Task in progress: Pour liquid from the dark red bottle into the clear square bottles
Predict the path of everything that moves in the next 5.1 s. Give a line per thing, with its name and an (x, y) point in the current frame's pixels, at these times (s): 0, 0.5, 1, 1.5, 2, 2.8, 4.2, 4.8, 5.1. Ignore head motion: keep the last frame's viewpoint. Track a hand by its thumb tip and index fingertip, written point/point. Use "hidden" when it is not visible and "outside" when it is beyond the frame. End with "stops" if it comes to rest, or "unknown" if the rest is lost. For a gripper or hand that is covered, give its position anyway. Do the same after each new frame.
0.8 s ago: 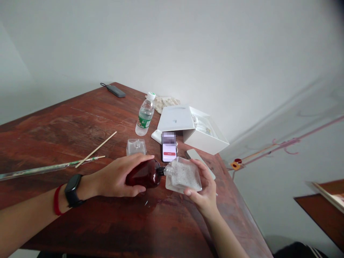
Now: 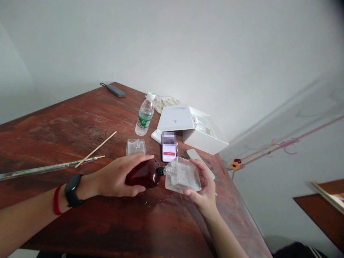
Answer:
clear square glass bottle: (183, 176) (181, 171) (180, 164) (180, 163) (181, 166) stops
left hand: (144, 188)/(154, 159) (144, 187)/(152, 157) (143, 184)/(150, 153) (142, 184)/(149, 153) (144, 186)/(151, 154) (142, 190)/(150, 156) stops
right hand: (183, 189)/(189, 161) (180, 185)/(187, 157) (180, 176)/(184, 150) (182, 177)/(185, 149) (181, 182)/(185, 151) (182, 184)/(185, 151) stops

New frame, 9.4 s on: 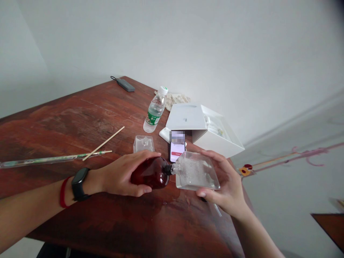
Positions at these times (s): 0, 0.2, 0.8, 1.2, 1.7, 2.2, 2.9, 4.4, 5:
left hand: (150, 190)/(161, 157) (150, 190)/(161, 157) (149, 191)/(161, 158) (149, 194)/(161, 158) (150, 195)/(161, 159) (151, 199)/(161, 159) (151, 200)/(162, 159) (150, 198)/(162, 159) (151, 196)/(162, 159)
right hand: (193, 193)/(200, 155) (194, 193)/(201, 156) (194, 195)/(201, 155) (195, 198)/(201, 156) (195, 198)/(201, 156) (196, 198)/(203, 155) (195, 198)/(203, 155) (196, 199)/(205, 152) (195, 196)/(208, 149)

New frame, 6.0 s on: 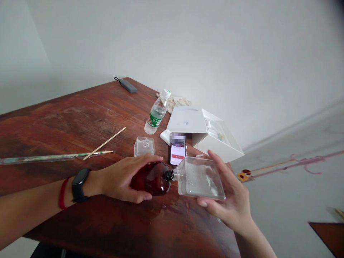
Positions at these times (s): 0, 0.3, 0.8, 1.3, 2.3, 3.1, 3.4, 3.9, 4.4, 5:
clear square glass bottle: (200, 178) (200, 179) (200, 181) (202, 179) (203, 180) (204, 178) (205, 176) (208, 178) stops
left hand: (150, 199)/(163, 161) (149, 199)/(163, 161) (148, 199)/(163, 161) (148, 199)/(163, 161) (144, 197)/(160, 160) (147, 197)/(158, 157) (151, 194)/(160, 154) (152, 198)/(160, 156) (152, 200)/(161, 157) (152, 202)/(160, 159)
right hand: (194, 197)/(209, 151) (194, 197)/(208, 153) (193, 201)/(207, 154) (196, 199)/(208, 151) (190, 207)/(209, 154) (190, 200)/(214, 152) (192, 198)/(213, 150) (193, 201)/(219, 152) stops

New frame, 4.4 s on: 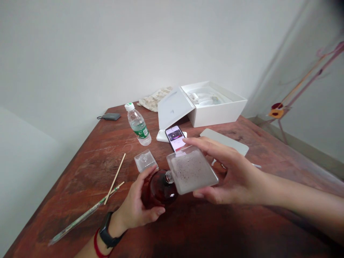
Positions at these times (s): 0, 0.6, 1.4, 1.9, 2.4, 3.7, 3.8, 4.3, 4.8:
dark red round bottle: (160, 189) (160, 191) (157, 194) (160, 195) stops
clear square glass bottle: (190, 171) (191, 172) (191, 171) (189, 174) (190, 178) (190, 181) stops
left hand: (164, 213)/(156, 167) (166, 215)/(158, 168) (168, 214)/(159, 171) (169, 218)/(161, 171) (169, 219)/(160, 173) (170, 221)/(162, 174) stops
right hand: (190, 197)/(180, 139) (192, 197)/(180, 139) (195, 193)/(186, 135) (195, 195)/(195, 151) (197, 203)/(196, 154) (195, 205)/(194, 156) stops

